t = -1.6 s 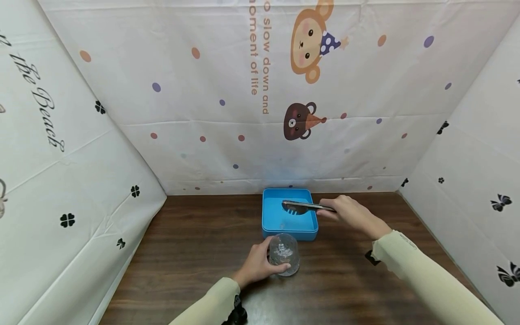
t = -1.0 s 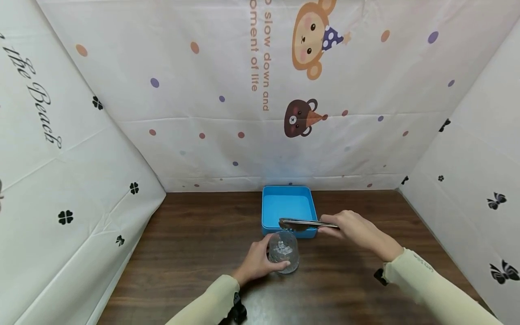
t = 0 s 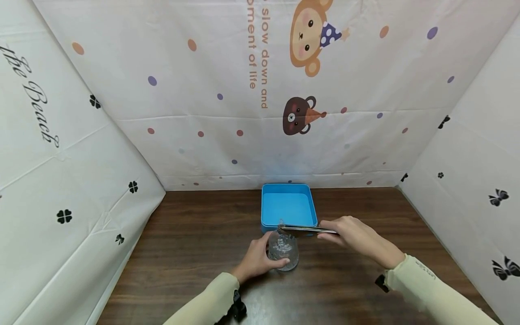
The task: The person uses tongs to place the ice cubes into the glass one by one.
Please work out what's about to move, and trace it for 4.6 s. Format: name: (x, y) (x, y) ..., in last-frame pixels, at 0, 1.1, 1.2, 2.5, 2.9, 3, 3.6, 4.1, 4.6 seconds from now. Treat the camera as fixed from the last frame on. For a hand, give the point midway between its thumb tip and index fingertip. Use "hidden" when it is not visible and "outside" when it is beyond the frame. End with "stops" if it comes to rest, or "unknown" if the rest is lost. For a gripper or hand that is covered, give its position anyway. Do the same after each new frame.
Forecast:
metal tongs: (307, 229) (305, 224) (304, 221) (302, 200) (300, 203) (300, 204) (298, 212) stops
right hand: (326, 239) (322, 234) (321, 231) (312, 207) (310, 209) (309, 210) (307, 216) stops

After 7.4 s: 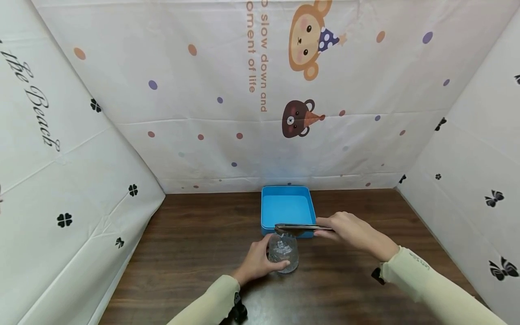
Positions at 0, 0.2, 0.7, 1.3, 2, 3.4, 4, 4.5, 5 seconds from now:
metal tongs: (304, 228) (303, 227) (304, 230) (304, 229) (312, 221) (372, 201) (371, 206) stops
right hand: (323, 237) (324, 237) (324, 240) (323, 240) (323, 227) (381, 208) (382, 214) (382, 216) (381, 221)

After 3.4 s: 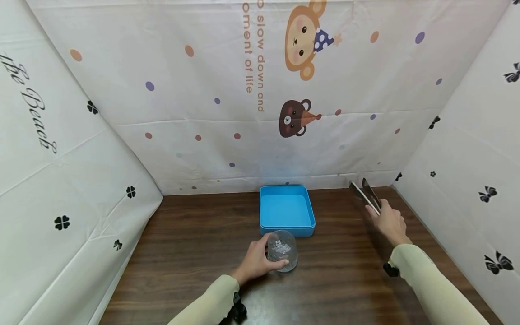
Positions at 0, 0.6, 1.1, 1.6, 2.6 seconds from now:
right hand: (378, 205) (379, 212) (378, 213) (378, 218) unknown

